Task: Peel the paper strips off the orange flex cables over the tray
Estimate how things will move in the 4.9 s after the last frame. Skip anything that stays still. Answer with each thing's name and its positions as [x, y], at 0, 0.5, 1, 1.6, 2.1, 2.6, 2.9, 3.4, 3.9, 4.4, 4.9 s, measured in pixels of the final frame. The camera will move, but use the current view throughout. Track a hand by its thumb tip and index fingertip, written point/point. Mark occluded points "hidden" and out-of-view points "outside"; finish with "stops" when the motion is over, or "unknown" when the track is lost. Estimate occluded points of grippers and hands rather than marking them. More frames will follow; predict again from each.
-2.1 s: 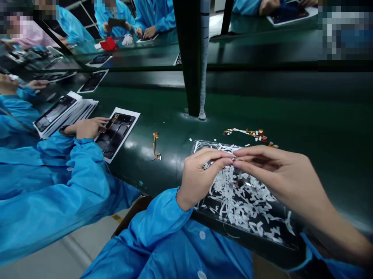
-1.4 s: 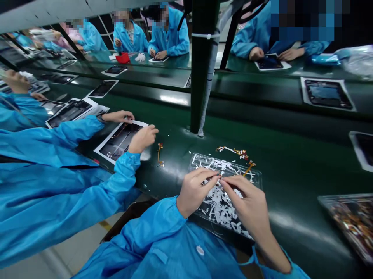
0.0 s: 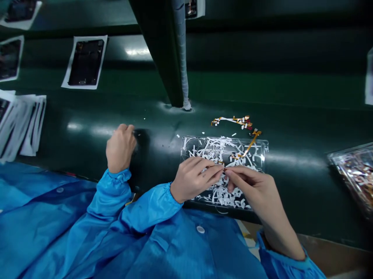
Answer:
orange flex cable: [224, 170] [225, 171] [217, 166] [236, 184] [238, 183] [236, 181] [234, 180] [237, 179] [233, 171] [234, 169] [231, 168]
left hand: [220, 174]/[222, 169] [213, 170]/[218, 167] [209, 159]/[214, 161] [231, 178]/[232, 178] [236, 182]/[236, 182] [234, 185]/[227, 178] [244, 185]/[242, 183] [242, 184]/[241, 182] [239, 173]/[232, 177] [238, 172]/[236, 174] [235, 173]/[238, 175]
right hand: [227, 174]/[221, 173] [231, 176]/[228, 175] [231, 185]/[227, 180] [242, 191]/[237, 188] [241, 191]/[232, 186] unknown

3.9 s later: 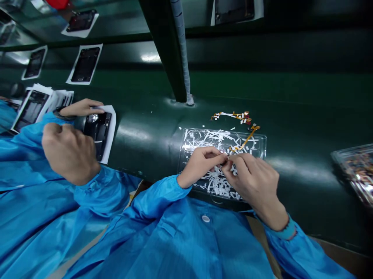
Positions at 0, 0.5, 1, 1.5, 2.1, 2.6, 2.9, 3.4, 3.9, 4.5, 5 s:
orange flex cable: [226, 157] [227, 154] [224, 153] [220, 155] stops
left hand: [230, 157]/[225, 162] [229, 155]/[229, 160] [226, 156]/[230, 159] [215, 157]/[217, 161] [216, 158]/[217, 158] [215, 158]/[218, 159] [215, 159]/[218, 159] [215, 158]/[217, 157] [216, 160]/[216, 162] stops
right hand: [230, 161]/[231, 164] [231, 162]/[231, 156] [230, 156]/[230, 154] [231, 163]/[231, 160] [222, 163]/[220, 157] [222, 163]/[217, 155] [221, 162]/[218, 155] [220, 162]/[219, 155] [221, 163]/[219, 157] [221, 164]/[219, 158] [221, 162]/[218, 160]

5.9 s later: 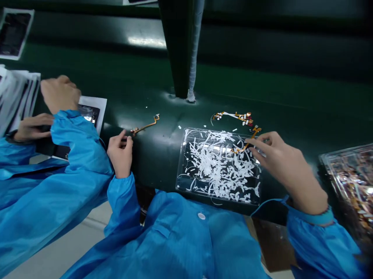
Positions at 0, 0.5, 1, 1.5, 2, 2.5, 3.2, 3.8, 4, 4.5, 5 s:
orange flex cable: [249, 143] [260, 149] [268, 187] [281, 179] [250, 171] [239, 166] [241, 165] [242, 166] [237, 165] [248, 172] [248, 178]
left hand: [131, 138]/[128, 132] [177, 151]/[180, 143] [252, 179]/[261, 160] [256, 175]/[258, 171] [235, 165]/[237, 162] [230, 166]/[230, 160] [231, 166]/[234, 159] [225, 164]/[234, 157] [225, 156]/[230, 158] [239, 169]/[239, 167] [241, 177]/[241, 173]
right hand: [254, 147]/[251, 143] [264, 154]/[263, 150] [255, 184]/[252, 174] [263, 176]/[260, 173] [242, 173]/[239, 171] [235, 170]/[233, 168] [238, 167]/[233, 163] [243, 169]/[239, 165] [240, 172]/[236, 167] [243, 175]/[238, 170] [242, 180]/[237, 178]

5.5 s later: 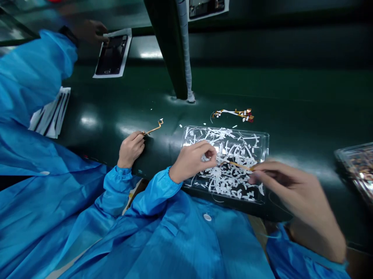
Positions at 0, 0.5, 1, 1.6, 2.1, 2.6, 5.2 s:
orange flex cable: [239, 166] [242, 166] [232, 160] [230, 159] [225, 146] [227, 146] [144, 126]
left hand: [213, 157]/[215, 159] [243, 177]/[242, 171] [233, 165]/[232, 162] [238, 164]/[232, 163] [226, 155]/[227, 153] [229, 153]/[229, 153] [158, 147]/[157, 141]
right hand: [254, 174]/[251, 174] [237, 178]/[231, 154] [240, 169]/[237, 153] [240, 162]/[239, 163] [236, 163]/[236, 166] [230, 160]/[226, 150] unknown

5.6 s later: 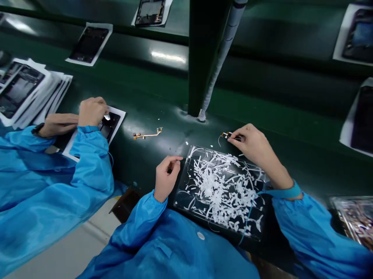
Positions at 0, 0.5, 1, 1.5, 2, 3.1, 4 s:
orange flex cable: [230, 136] [251, 178] [243, 193] [234, 195] [232, 189] [231, 186] [229, 186]
left hand: [178, 161]/[182, 160] [248, 189]/[251, 179] [243, 209]/[248, 205] [231, 207]/[236, 206] [229, 199]/[231, 192] [225, 191]/[226, 190] [223, 183]/[225, 177]
right hand: [228, 137]/[230, 138] [259, 193]/[256, 190] [245, 215]/[243, 208] [237, 218]/[233, 209] [234, 200]/[233, 195] [240, 198]/[235, 194] [239, 193]/[236, 195]

